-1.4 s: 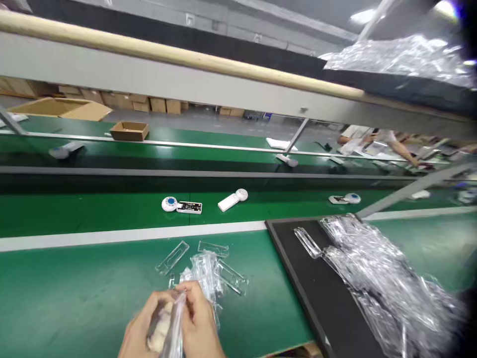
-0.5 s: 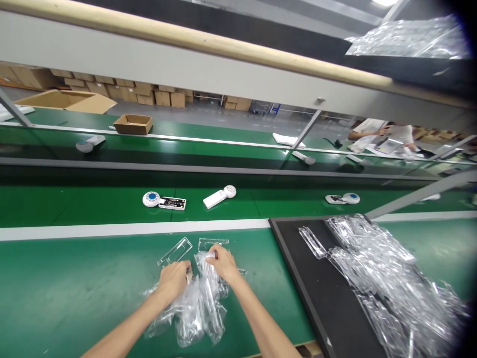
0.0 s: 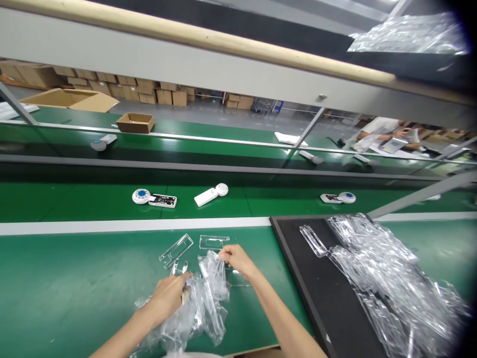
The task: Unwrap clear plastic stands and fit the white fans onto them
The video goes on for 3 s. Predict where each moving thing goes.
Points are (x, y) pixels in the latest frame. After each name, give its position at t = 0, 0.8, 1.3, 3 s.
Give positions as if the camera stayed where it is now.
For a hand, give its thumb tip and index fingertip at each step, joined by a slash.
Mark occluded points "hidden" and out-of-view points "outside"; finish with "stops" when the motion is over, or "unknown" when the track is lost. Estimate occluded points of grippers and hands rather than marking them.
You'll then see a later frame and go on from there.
bunch of clear plastic wrappers: (170, 320) (151, 325) (150, 332) (115, 327)
clear plastic wrapper: (213, 290) (205, 298) (193, 321) (205, 297)
left hand: (182, 288)/(191, 273) (147, 299)/(161, 292) (150, 300)/(162, 292) (124, 288)/(130, 272)
right hand: (222, 258)/(221, 260) (222, 269)/(221, 277) (178, 280)/(178, 280) (211, 263)/(206, 263)

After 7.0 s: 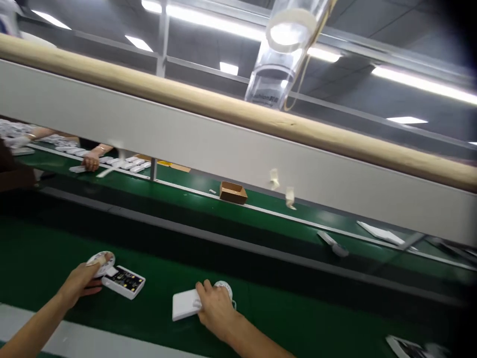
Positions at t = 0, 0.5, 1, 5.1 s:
white fan with blue center: (200, 300) outside outside outside
right hand: (205, 315)/(198, 291) outside outside outside

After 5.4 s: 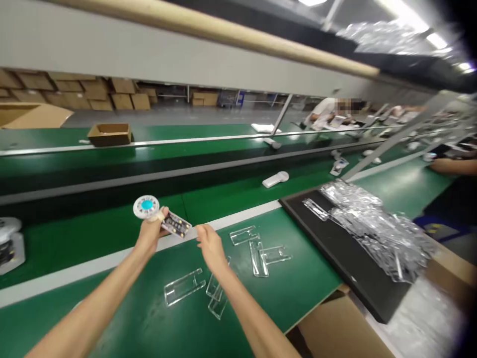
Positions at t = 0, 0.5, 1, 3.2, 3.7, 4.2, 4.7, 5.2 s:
white fan with blue center: (160, 216) (99, 222) (99, 222) hidden hidden hidden hidden hidden
white fan with blue center: hidden (42, 357) (81, 325) (144, 223) hidden hidden hidden hidden
white fan with blue center: (276, 179) (276, 179) (276, 179) (276, 179) (216, 199) (212, 196) (229, 210) (230, 224)
clear plastic stand: (184, 286) (176, 279) (164, 289) hidden hidden hidden hidden hidden
clear plastic stand: (220, 301) (220, 301) (220, 301) (224, 290) (248, 263) (269, 238) (296, 208) (319, 218)
left hand: (166, 210)/(166, 211) (98, 293)/(91, 268) (103, 294)/(93, 273) (158, 224)/(154, 225) (230, 195)/(224, 184) (252, 178)/(240, 175) (273, 189)/(269, 189) (307, 208)/(288, 207)
right hand: (202, 228)/(196, 235) (165, 300)/(167, 286) (179, 310)/(174, 281) (216, 292)/(225, 280) unknown

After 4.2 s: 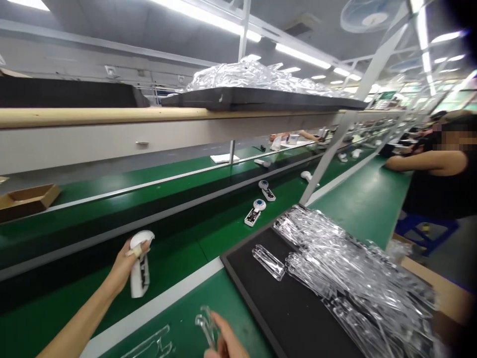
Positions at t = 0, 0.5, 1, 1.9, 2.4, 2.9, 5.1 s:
white fan with blue center: (140, 263) (81, 337) outside hidden hidden hidden (94, 264)
white fan with blue center: (255, 212) (255, 212) (255, 212) (255, 212) (228, 227) (233, 224) hidden
clear plastic stand: outside (135, 332) (155, 353) hidden hidden hidden hidden
clear plastic stand: outside outside outside (210, 335) (228, 293) (243, 255) hidden
left hand: (149, 245)/(146, 238) (111, 292)/(134, 279) (152, 333)/(157, 311) unknown

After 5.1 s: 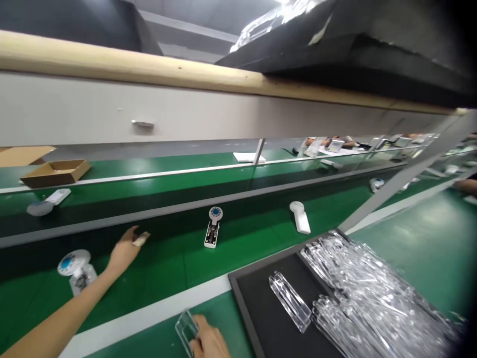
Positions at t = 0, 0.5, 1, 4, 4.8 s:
white fan with blue center: (213, 227) (205, 231) (205, 244) hidden hidden
white fan with blue center: (300, 217) (300, 217) (300, 217) (255, 278) hidden
left hand: (147, 234)/(138, 227) (211, 213)/(208, 214) (204, 220)/(195, 217) (207, 234)/(207, 233) (183, 326)/(185, 297)

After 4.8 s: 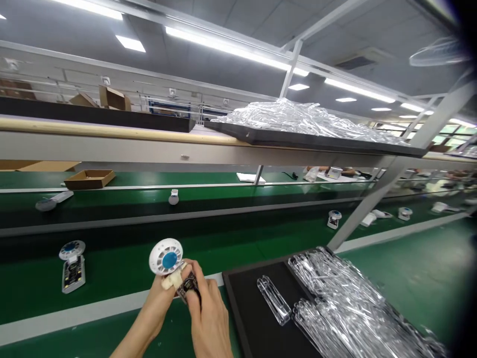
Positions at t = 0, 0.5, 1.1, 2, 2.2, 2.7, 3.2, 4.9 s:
white fan with blue center: (177, 271) (183, 261) (88, 287) (88, 287) (88, 287) (88, 287) (88, 287) hidden
stack of clear plastic stands: (274, 299) (274, 299) (266, 289) outside outside outside outside (272, 325)
clear plastic stand: hidden hidden outside outside outside outside outside (272, 325)
left hand: (191, 266)/(191, 262) (184, 257)/(182, 257) (95, 286)/(85, 289) outside outside outside outside outside
right hand: (198, 284)/(199, 263) (207, 267)/(195, 281) (266, 296)/(273, 287) outside/(186, 340) outside/(184, 345) outside/(155, 354) outside outside

